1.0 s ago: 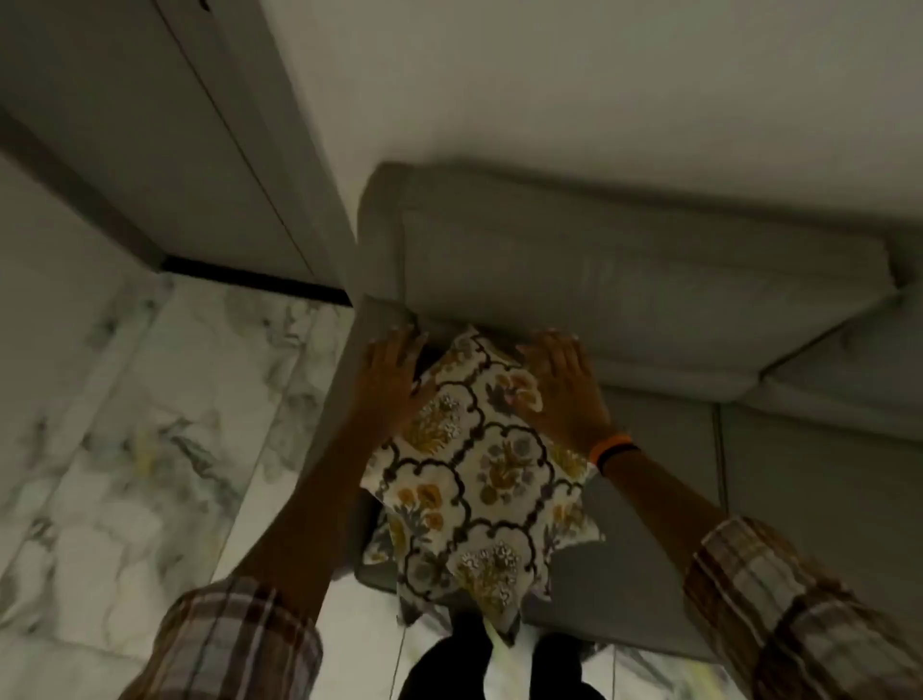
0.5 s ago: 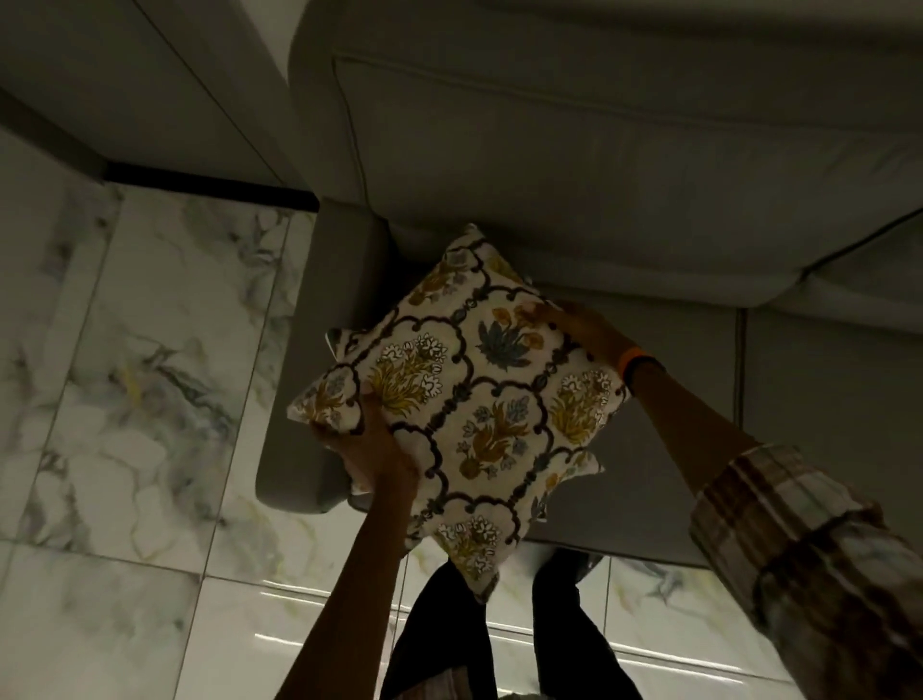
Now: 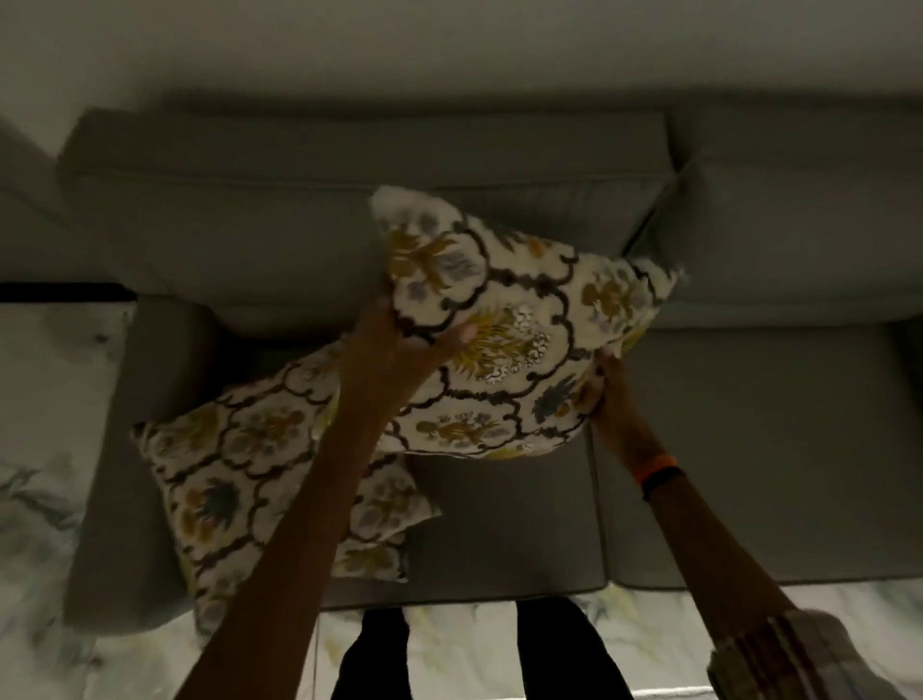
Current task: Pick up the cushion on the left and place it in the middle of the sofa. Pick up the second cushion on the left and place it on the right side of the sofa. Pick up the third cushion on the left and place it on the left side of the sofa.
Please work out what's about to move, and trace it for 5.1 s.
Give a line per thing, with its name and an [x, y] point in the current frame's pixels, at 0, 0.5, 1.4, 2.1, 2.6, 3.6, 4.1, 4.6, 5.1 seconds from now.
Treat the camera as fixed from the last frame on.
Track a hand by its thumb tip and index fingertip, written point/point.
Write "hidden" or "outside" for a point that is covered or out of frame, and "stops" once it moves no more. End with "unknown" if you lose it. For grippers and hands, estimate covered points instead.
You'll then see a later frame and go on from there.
floral patterned cushion: [498, 339] [628, 331] [612, 338] stops
floral patterned cushion: [252, 476] [252, 476] [252, 476] [237, 483] [439, 423] [868, 332] [837, 335] [865, 350] [865, 350]
left hand: [474, 326]/[423, 278] [609, 338]/[625, 279] [515, 396]/[467, 360] [208, 462]/[181, 473] [400, 476]/[335, 448] [862, 348]/[835, 321] outside/[835, 329] [739, 449]/[711, 403] [388, 491]/[357, 460]
right hand: [598, 352]/[572, 338] [614, 394]/[614, 390] [575, 432]/[602, 405] [327, 437]/[344, 412] [479, 424]/[495, 376] outside outside [787, 433]/[814, 413] [454, 489]/[475, 453]

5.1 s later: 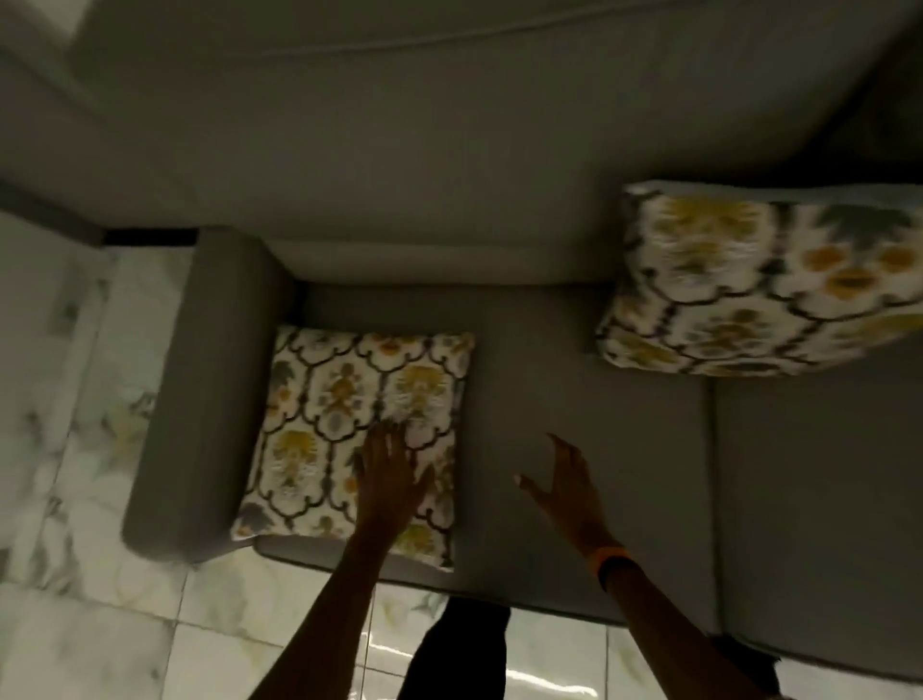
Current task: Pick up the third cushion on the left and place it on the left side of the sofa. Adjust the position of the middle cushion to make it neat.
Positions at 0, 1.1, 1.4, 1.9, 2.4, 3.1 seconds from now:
floral patterned cushion: [772, 281] [772, 281] [772, 281] [772, 281] [752, 279] [801, 291]
floral patterned cushion: [358, 437] [391, 284] [366, 288] [354, 316] stops
left hand: [432, 466]/[400, 424] [304, 317]/[267, 282] [328, 352]/[280, 324] [529, 482]/[509, 430] [772, 337]/[677, 290] [541, 409]/[489, 366]
right hand: [515, 477]/[548, 435] [390, 330]/[423, 286] [390, 340]/[435, 289] [604, 468]/[640, 431] [847, 343]/[903, 281] [633, 444]/[653, 420]

